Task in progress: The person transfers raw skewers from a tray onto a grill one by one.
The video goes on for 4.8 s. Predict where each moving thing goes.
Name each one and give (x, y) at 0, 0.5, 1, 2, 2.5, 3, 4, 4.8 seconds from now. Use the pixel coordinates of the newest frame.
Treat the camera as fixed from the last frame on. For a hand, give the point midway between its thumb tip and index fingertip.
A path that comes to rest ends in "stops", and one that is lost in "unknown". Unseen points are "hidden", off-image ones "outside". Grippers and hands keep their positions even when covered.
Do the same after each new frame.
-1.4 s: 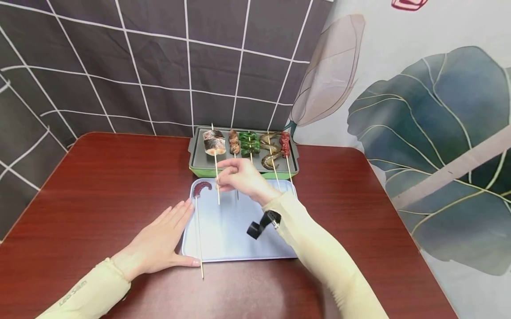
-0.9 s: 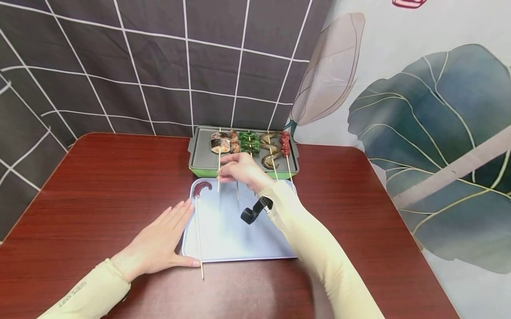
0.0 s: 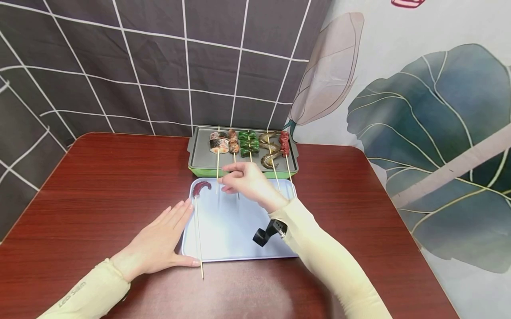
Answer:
dark red octopus tentacle skewer: (197, 197) (197, 197) (197, 197) (197, 197) (199, 196) (198, 194) (194, 149) hidden
right hand: (223, 175) (218, 198) (208, 226) (199, 241) (200, 240) (204, 240) (203, 194) unknown

